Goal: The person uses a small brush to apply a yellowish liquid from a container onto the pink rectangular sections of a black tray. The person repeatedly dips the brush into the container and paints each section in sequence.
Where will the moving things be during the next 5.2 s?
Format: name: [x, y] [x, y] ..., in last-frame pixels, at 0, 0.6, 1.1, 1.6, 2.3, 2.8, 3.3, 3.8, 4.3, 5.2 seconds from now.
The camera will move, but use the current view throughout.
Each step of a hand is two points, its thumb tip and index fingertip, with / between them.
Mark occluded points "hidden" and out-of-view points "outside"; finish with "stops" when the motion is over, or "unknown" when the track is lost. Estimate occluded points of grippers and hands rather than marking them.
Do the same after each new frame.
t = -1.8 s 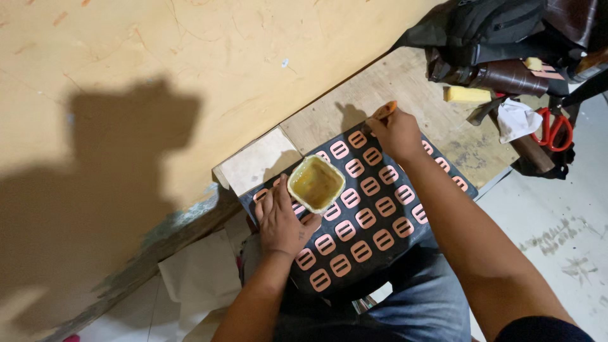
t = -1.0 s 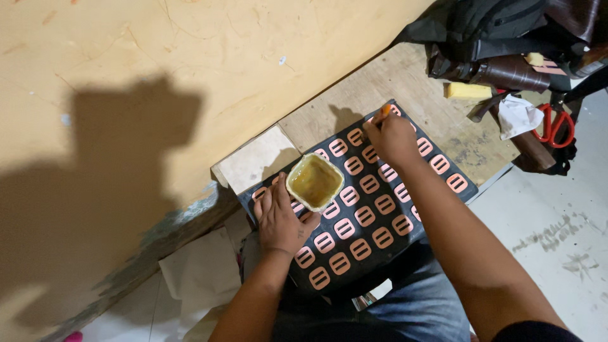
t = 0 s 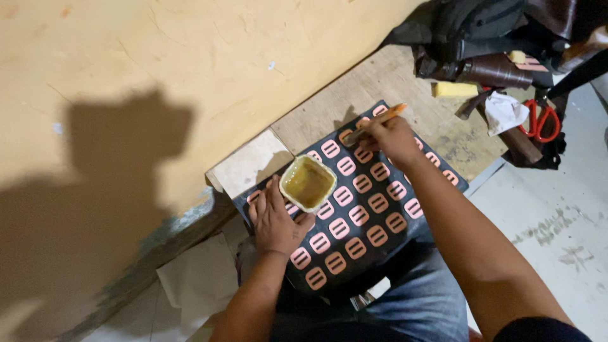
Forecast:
small orange-handled brush: [376, 123] [399, 156] [327, 176] [371, 178] [392, 154] [400, 124] [403, 140] [397, 160] [364, 154] [405, 149]
right hand: [361, 119]/[359, 126] [391, 162]/[393, 160] [320, 184]/[321, 177] [365, 181]/[368, 177] [382, 160]/[388, 156] [382, 140]/[394, 142] [388, 147]/[394, 151] [387, 170]/[395, 172] [369, 168]/[370, 157] [392, 155]/[390, 152]

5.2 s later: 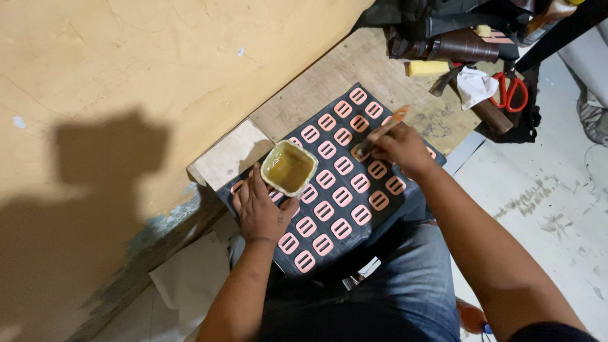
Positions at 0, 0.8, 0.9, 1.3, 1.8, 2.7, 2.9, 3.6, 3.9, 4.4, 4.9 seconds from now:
small orange-handled brush: [384, 130] [389, 142] [388, 150] [380, 127] [378, 147] [309, 163] [301, 158] [406, 150] [387, 157] [380, 138] [399, 132]
left hand: [296, 199]/[255, 163] [295, 199]/[253, 163] [295, 199]/[253, 163] [295, 198]/[253, 165] [294, 199]/[253, 163] [299, 196]/[261, 160] [295, 196]/[261, 159] [289, 193]/[266, 181] [290, 198]/[274, 193] [305, 224]/[288, 198] [311, 235]/[286, 197]
right hand: [372, 137]/[370, 134] [376, 152]/[374, 146] [379, 157]/[377, 150] [369, 135]/[372, 131] [366, 152]/[371, 157] [301, 176]/[303, 169] [294, 169]/[295, 156] [390, 156]/[388, 155] [377, 167]/[379, 162] [367, 150]/[375, 145] [383, 146]/[391, 142]

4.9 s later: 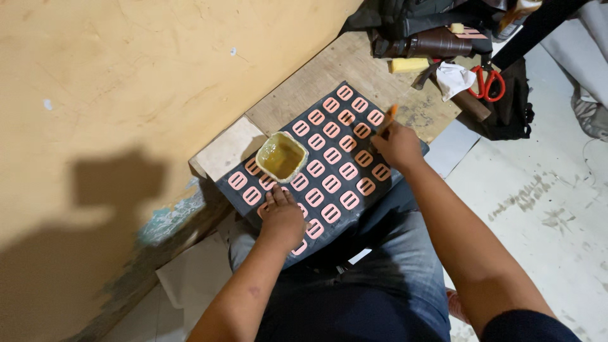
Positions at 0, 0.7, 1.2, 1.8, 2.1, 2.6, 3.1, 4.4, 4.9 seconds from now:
small orange-handled brush: [386, 124] [362, 152] [373, 147] [381, 156] [390, 138] [378, 136] [389, 137] [400, 133] [381, 129]
right hand: [372, 138]/[379, 134] [356, 156]/[352, 153] [364, 160]/[366, 157] [377, 164]/[373, 160] [374, 149]/[384, 149] [363, 146]/[369, 152] [368, 145]/[379, 146] [380, 146]/[392, 152] [363, 138]/[369, 142]

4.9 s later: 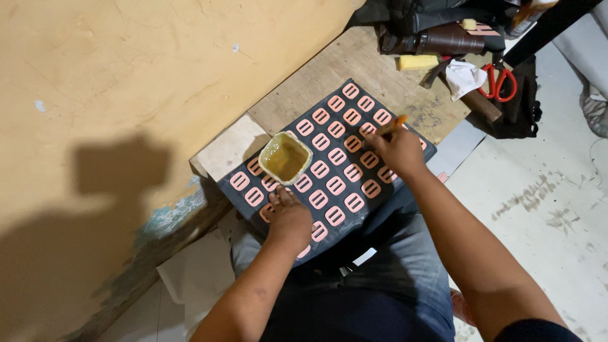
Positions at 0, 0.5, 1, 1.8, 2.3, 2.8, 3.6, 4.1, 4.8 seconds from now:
small orange-handled brush: [387, 128] [369, 114] [367, 113] [367, 125] [288, 152] [414, 144] [407, 147] [400, 134] [412, 178]
left hand: [310, 226]/[286, 190] [309, 227]/[287, 191] [310, 225]/[287, 191] [313, 227]/[289, 192] [299, 242]/[289, 196] [312, 225]/[287, 189] stops
right hand: [368, 138]/[374, 142] [353, 125]/[360, 136] [351, 124]/[361, 127] [350, 128]/[348, 136] [283, 158]/[288, 146] [406, 143]/[404, 145] [392, 155]/[398, 156] [388, 145]/[400, 147] [397, 177]/[406, 179]

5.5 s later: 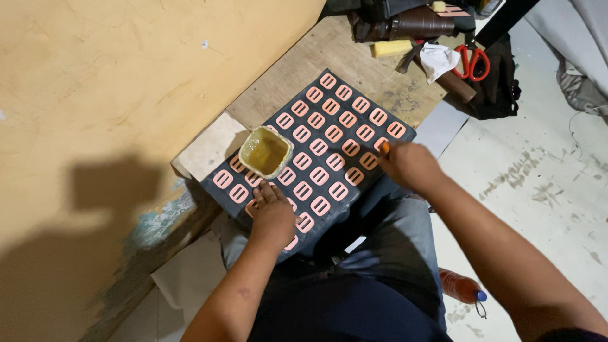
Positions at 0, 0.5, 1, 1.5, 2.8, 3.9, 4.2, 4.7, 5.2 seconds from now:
small orange-handled brush: [385, 149] [374, 149] [381, 154] [386, 150] [426, 169] [414, 123] [413, 125] [379, 137] [372, 126]
left hand: [299, 219]/[271, 186] [299, 220]/[272, 186] [299, 219]/[272, 186] [299, 220]/[271, 187] [305, 241]/[296, 223] [350, 133]/[336, 89] [357, 142]/[343, 94] [373, 221]/[367, 172] [287, 216]/[265, 191]
right hand: [379, 156]/[389, 155] [371, 158]/[366, 153] [373, 162]/[369, 156] [377, 163]/[376, 155] [417, 168]/[414, 165] [400, 131]/[408, 133] [396, 128]/[403, 135] [367, 142]/[372, 141] [358, 132]/[368, 132]

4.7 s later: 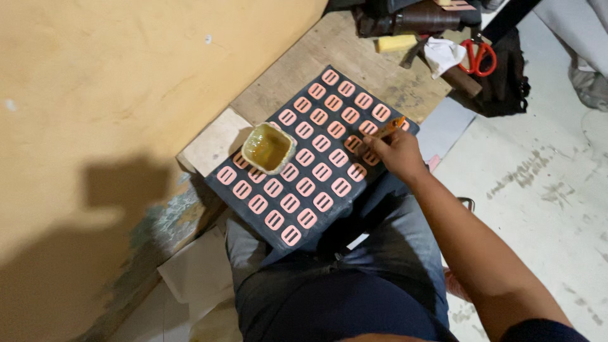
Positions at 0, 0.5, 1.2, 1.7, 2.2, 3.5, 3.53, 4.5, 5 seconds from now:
small orange-handled brush: [383, 133] [376, 122] [367, 123] [394, 117] [349, 125] [397, 155] [399, 157] [372, 146] [374, 149]
left hand: [368, 209]/[361, 160] [289, 211]/[268, 186] [297, 220]/[255, 188] [301, 229]/[260, 191] stops
right hand: [370, 138]/[376, 138] [361, 128]/[371, 128] [354, 131]/[366, 132] [382, 118]/[386, 120] [344, 127]/[348, 124] [383, 155]/[383, 157] [382, 159]/[383, 159] [361, 158]/[370, 153] [363, 163]/[371, 156]

